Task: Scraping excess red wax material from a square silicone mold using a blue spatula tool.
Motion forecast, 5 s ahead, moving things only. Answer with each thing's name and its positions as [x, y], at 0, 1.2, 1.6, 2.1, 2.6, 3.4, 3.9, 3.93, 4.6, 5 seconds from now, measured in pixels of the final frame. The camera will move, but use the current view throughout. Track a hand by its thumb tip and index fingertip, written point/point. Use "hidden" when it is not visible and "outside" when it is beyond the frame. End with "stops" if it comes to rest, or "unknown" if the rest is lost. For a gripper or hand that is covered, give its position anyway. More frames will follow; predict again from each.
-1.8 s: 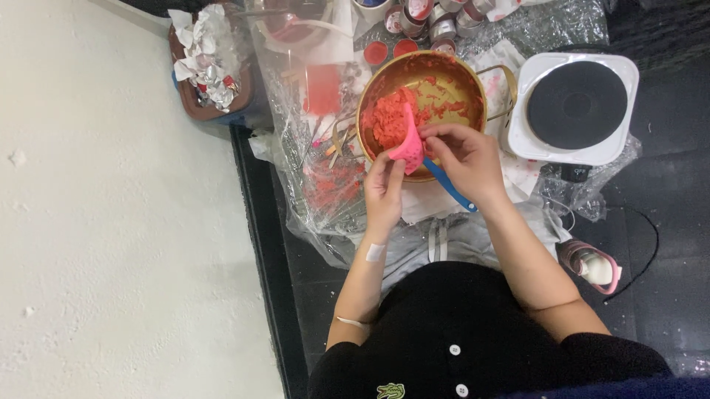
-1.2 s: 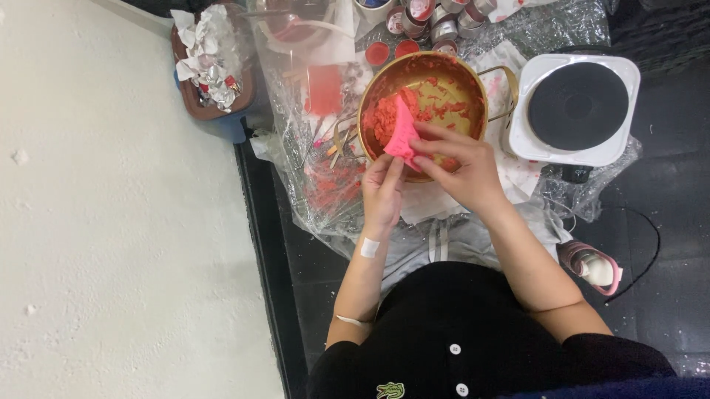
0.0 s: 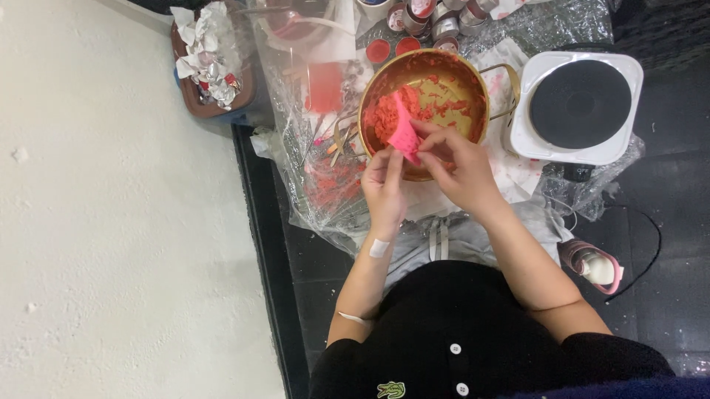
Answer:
left hand: [396, 156]/[402, 150] [377, 154]/[378, 140] [386, 154]/[395, 143] [378, 154]/[383, 141] [391, 158]/[391, 144] [391, 155]/[391, 141] [398, 155]/[396, 144] [398, 155]/[397, 144] [387, 155]/[384, 144] [388, 155]/[386, 140]
right hand: [423, 156]/[426, 148] [417, 157]/[418, 136] [427, 151]/[425, 141] [444, 137]/[440, 128] [419, 159]/[421, 144] [433, 147]/[426, 138] [422, 156]/[427, 149] [422, 155]/[427, 149] [431, 145]/[430, 136] [419, 159]/[420, 142]

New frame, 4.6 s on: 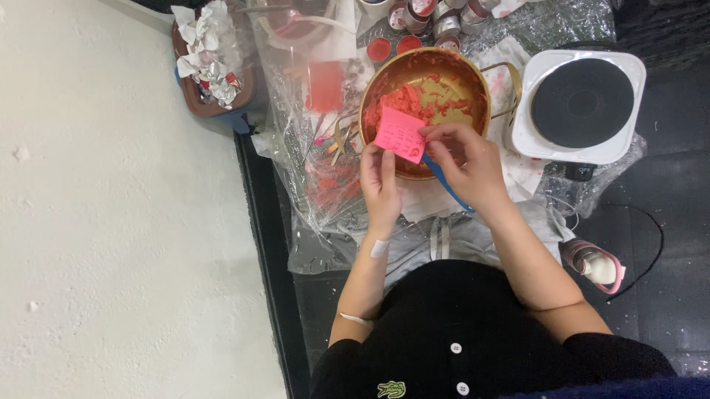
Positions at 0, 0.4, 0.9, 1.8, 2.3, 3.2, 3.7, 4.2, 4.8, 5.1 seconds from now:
pink square silicone mold: [401, 134] [399, 131] [400, 133] [409, 143] [388, 151] [340, 161] [331, 161] stops
blue spatula: [446, 183] [446, 183] [446, 183] [446, 183] [446, 183] [474, 153] [483, 152] [440, 186] [397, 198] [386, 183]
gold pot with red wax: [425, 112] [425, 112] [425, 112] [425, 112] [425, 112] [425, 112] [419, 124] [423, 127] stops
left hand: [389, 154]/[386, 143] [390, 154]/[388, 139] [390, 158]/[387, 141] [395, 164]/[393, 149] [369, 169]/[372, 156] [343, 153]/[319, 135] [361, 180]/[339, 161] [383, 197]/[366, 191] [353, 171]/[345, 150] [357, 167]/[349, 148]
right hand: [433, 144]/[433, 135] [422, 158]/[422, 141] [425, 156]/[424, 146] [462, 128]/[450, 119] [453, 134]/[445, 121] [507, 139]/[500, 136] [520, 138]/[508, 143] [479, 154]/[468, 160] [456, 166]/[454, 183] [439, 146]/[440, 159]

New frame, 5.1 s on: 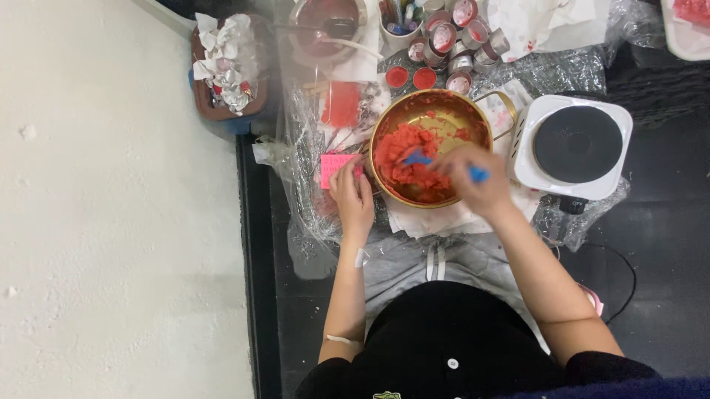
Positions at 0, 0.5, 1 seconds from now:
blue spatula: [444, 166] [453, 180] [501, 155]
left hand: [364, 177]/[358, 158] [375, 190]/[366, 168] [363, 185]/[354, 167]
right hand: [452, 160]/[449, 173] [457, 176]/[450, 187] [511, 139]/[504, 167]

